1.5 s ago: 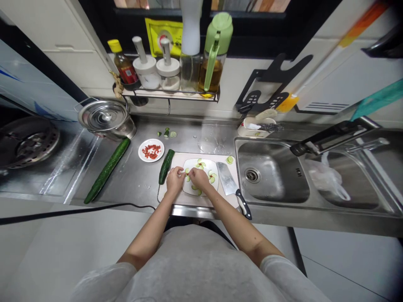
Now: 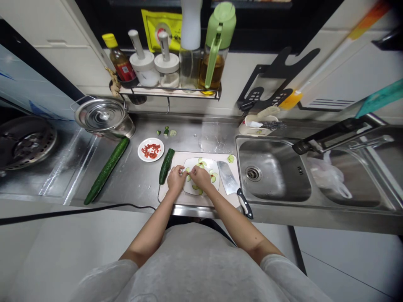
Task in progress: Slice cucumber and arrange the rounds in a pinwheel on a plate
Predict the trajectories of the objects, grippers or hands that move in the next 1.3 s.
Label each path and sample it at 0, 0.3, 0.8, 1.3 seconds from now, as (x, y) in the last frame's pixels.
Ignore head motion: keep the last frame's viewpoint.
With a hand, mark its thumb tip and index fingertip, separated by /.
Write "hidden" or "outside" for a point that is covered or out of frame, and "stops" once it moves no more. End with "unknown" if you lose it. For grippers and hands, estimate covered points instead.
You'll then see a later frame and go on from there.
left hand: (186, 171)/(184, 169) (179, 175)/(177, 172) (184, 185)/(184, 179) (183, 189)/(181, 181)
right hand: (191, 172)/(192, 174) (214, 171)/(213, 172) (217, 185)/(218, 183) (221, 189)/(224, 187)

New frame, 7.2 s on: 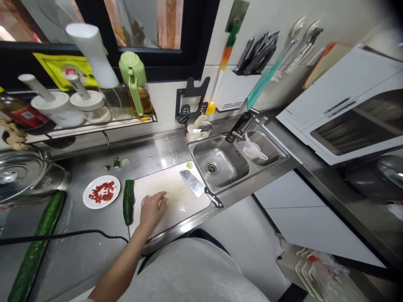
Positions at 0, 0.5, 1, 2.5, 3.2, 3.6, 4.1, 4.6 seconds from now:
left hand: (164, 198)/(166, 193) (166, 198)/(167, 193) (164, 200)/(165, 195) (160, 211)/(161, 206) (159, 212)/(160, 207) (159, 215)/(160, 210) (148, 205)/(146, 200) (135, 195)/(123, 190)

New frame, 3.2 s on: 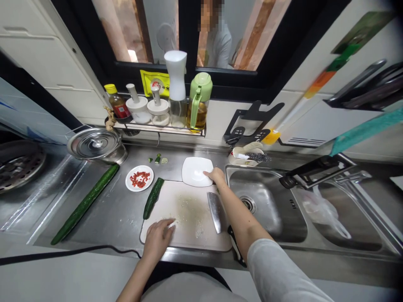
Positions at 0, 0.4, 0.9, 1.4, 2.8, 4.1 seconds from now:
short cut cucumber: (153, 198) (153, 198) (153, 198) (154, 193) (173, 221) (174, 224)
left hand: (171, 226)/(174, 221) (170, 229)/(173, 223) (165, 213)/(165, 207) (159, 196)/(152, 187) (175, 227)/(175, 214) (179, 225)/(183, 212)
right hand: (203, 173)/(212, 173) (203, 172)/(212, 171) (220, 191)/(221, 192) (227, 232)/(229, 222) (226, 235)/(228, 228) (217, 225)/(218, 222)

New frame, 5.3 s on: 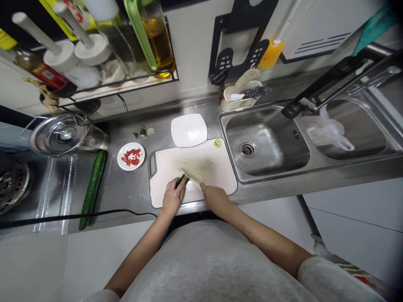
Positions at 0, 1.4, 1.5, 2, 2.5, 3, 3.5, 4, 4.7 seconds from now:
short cut cucumber: (178, 184) (179, 182) (179, 182) (180, 182) (180, 182) (180, 184) (177, 192) stops
black-handled cleaver: (193, 178) (192, 177) (192, 177) (192, 178) (193, 177) (198, 175) (208, 175) (210, 177) (207, 170)
thin cucumber round: hidden hidden hidden hidden hidden hidden (191, 173) (178, 163) (172, 157)
left hand: (184, 186)/(187, 176) (184, 186)/(187, 176) (184, 186)/(187, 176) (183, 186)/(186, 176) (183, 186)/(187, 176) (182, 184)/(179, 172) (193, 173)/(190, 170) (177, 162)/(177, 161) (178, 171)/(179, 167)
right hand: (209, 193)/(203, 191) (209, 192)/(202, 190) (210, 192)/(202, 190) (208, 191)/(203, 190) (208, 190)/(202, 189) (214, 184)/(211, 181) (225, 176)/(219, 169) (229, 181)/(224, 174) (220, 182)/(219, 180)

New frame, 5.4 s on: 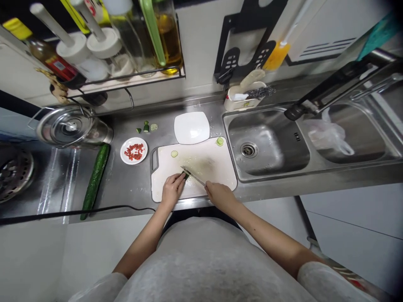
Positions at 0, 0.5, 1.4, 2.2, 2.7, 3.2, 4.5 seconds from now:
short cut cucumber: (181, 180) (181, 180) (181, 178) (182, 177) (182, 177) (178, 188) (178, 188)
black-handled cleaver: (196, 176) (195, 179) (192, 176) (193, 176) (195, 176) (204, 175) (210, 176)
thin cucumber round: hidden hidden hidden hidden hidden (191, 170) (178, 155)
left hand: (184, 181)/(186, 174) (183, 180)/(186, 174) (183, 180)/(185, 175) (183, 179)/(186, 174) (183, 180)/(185, 174) (182, 169)/(180, 163) (175, 155)/(175, 152)
right hand: (207, 187)/(208, 189) (210, 191)/(207, 191) (209, 190)/(205, 190) (210, 189)/(206, 190) (209, 188)/(206, 187) (219, 182)/(218, 179) (228, 184)/(228, 183)

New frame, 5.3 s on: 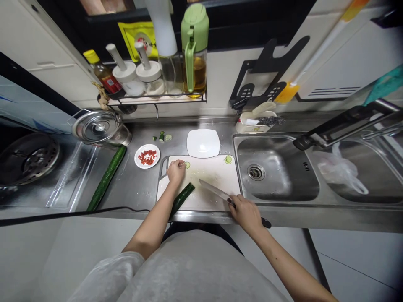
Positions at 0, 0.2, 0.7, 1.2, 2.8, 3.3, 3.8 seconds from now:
short cut cucumber: (182, 198) (182, 198) (186, 192) stops
black-handled cleaver: (216, 190) (220, 185) (206, 186) (201, 191) stops
left hand: (183, 164)/(183, 163) (183, 172)/(183, 170) (189, 192)/(193, 185) stops
right hand: (231, 202)/(231, 201) (229, 198)/(229, 201) (215, 199)/(215, 197) (213, 206)/(211, 206) (214, 205)/(209, 206) stops

